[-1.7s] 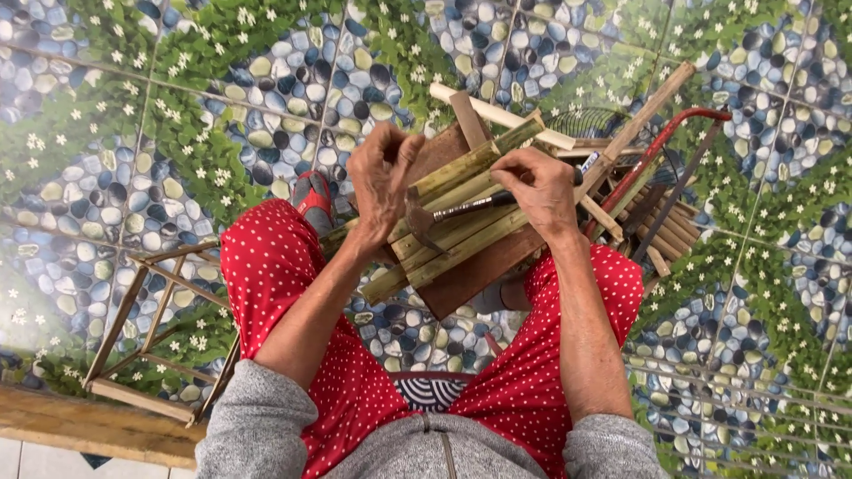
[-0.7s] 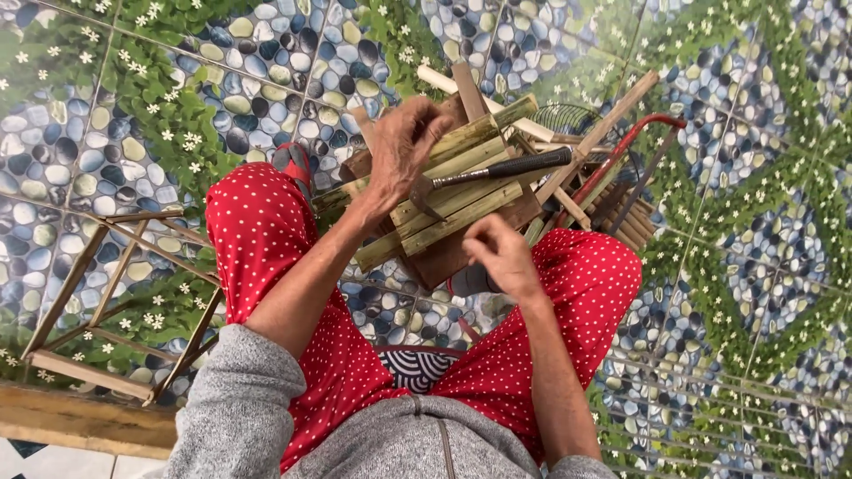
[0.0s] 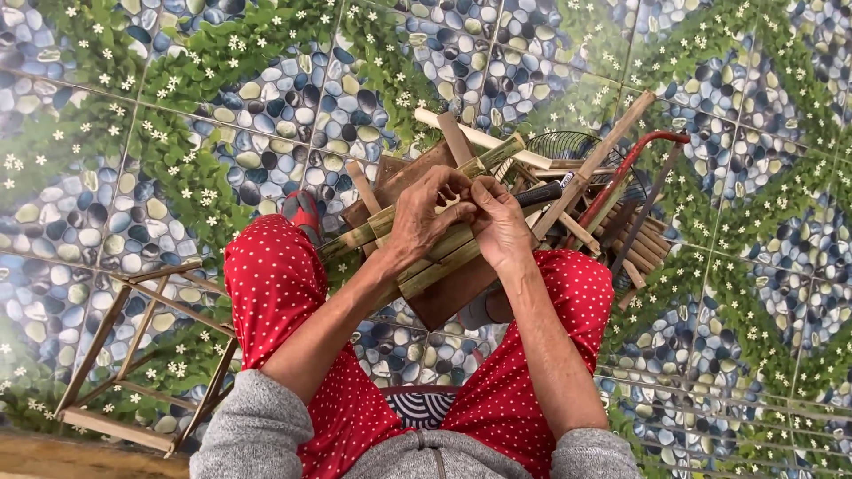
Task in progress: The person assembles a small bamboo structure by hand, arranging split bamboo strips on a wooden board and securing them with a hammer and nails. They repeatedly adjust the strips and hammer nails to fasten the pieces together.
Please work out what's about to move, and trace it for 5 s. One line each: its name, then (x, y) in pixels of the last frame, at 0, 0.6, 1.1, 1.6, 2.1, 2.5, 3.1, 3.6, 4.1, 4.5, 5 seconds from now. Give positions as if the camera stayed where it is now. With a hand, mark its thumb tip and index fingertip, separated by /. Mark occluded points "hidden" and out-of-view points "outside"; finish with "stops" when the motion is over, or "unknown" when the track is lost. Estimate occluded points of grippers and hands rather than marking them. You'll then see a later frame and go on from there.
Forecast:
claw hammer with black handle: (524, 198) (524, 198) (524, 198) (488, 210) (556, 181) (603, 190) (592, 183) (610, 183) (566, 181) (547, 180) (555, 178)
left hand: (474, 202)/(468, 186) (472, 189)/(471, 184) (430, 159)/(430, 162) (409, 146)/(403, 142) (458, 176)/(453, 174) (481, 177)/(478, 174) (482, 173)/(485, 170) (481, 168)/(480, 170) (503, 184)/(502, 184) (499, 186)/(500, 188) (496, 180)/(492, 180)
right hand: (477, 185)/(479, 186) (473, 193)/(468, 191) (450, 219)/(454, 207) (440, 233)/(448, 221) (537, 171)/(537, 166) (554, 170)/(552, 170) (539, 172)/(549, 150) (552, 169)/(551, 154) (500, 173)/(519, 176) (489, 175)/(510, 171) (491, 173)/(514, 172)

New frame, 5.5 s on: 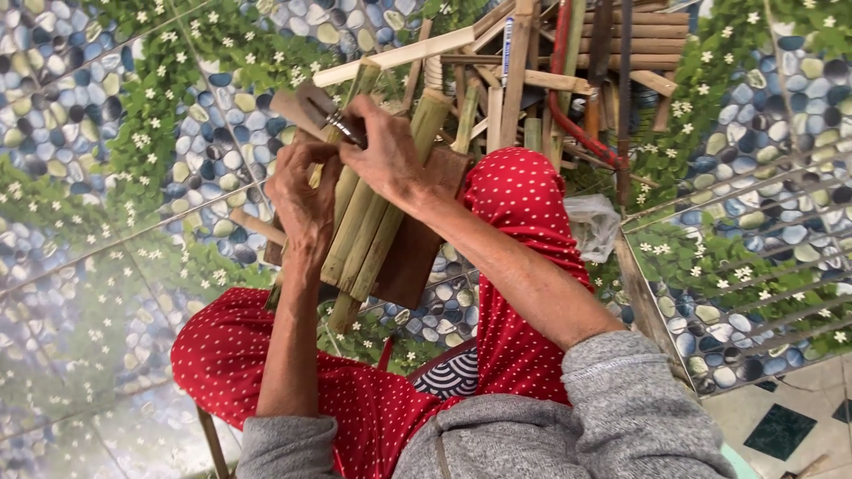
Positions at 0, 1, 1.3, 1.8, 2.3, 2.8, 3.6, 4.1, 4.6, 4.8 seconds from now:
claw hammer with black handle: (341, 125) (341, 124) (361, 107) (360, 113) (357, 113) stops
left hand: (337, 151)/(336, 150) (338, 149)/(330, 144) (334, 147)/(329, 144) (330, 145)/(327, 143) (333, 144)/(331, 141) (334, 143)/(331, 140) (324, 141)/(321, 140) (331, 143)/(329, 141) stops
right hand: (340, 143)/(347, 124) (336, 139)/(346, 122) (351, 116)/(365, 111) (346, 117)/(365, 114) (342, 120)/(363, 120) (342, 122)/(360, 122) stops

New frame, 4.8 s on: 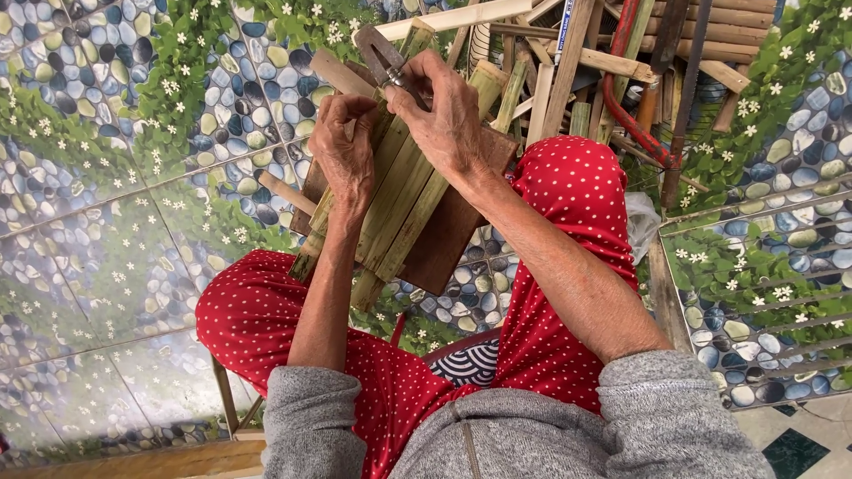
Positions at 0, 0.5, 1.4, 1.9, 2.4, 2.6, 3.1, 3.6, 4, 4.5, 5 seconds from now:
claw hammer with black handle: (399, 80) (400, 79) (401, 79) (403, 79) (414, 87) (415, 87) (410, 86) (405, 91) (408, 98) (401, 91) (392, 89)
right hand: (386, 90)/(404, 89) (388, 90)/(406, 89) (388, 89)/(404, 89) (388, 91)/(404, 91) (399, 98)/(419, 100) (402, 97)/(418, 97) (397, 100)/(410, 98) (394, 104)/(406, 102) (387, 116)/(406, 101) (383, 111)/(398, 92) (382, 108)/(393, 93)

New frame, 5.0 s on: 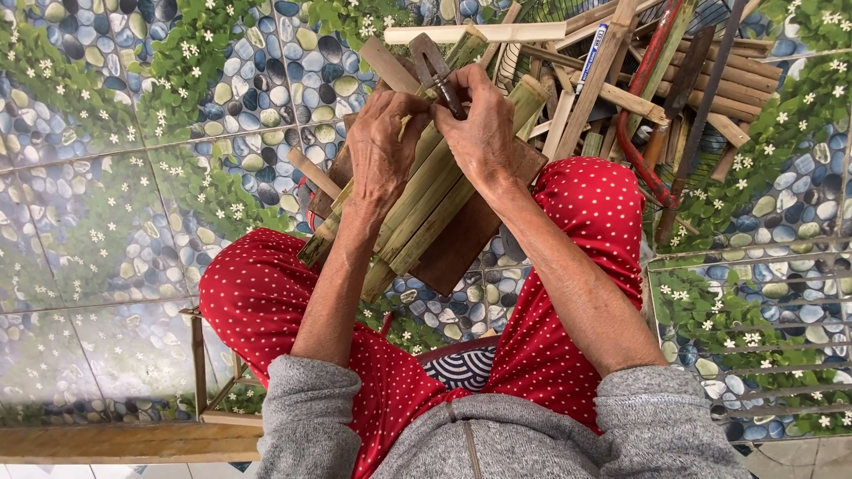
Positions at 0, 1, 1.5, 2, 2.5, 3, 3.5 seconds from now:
claw hammer with black handle: (445, 88) (454, 82) (457, 86) (455, 91) (465, 91) (466, 86) (479, 130)
right hand: (431, 104)/(445, 92) (439, 90)/(454, 87) (445, 98)/(457, 94) (446, 103)/(455, 102) (458, 102)/(464, 100) (449, 101)/(465, 92) (446, 102)/(456, 95)

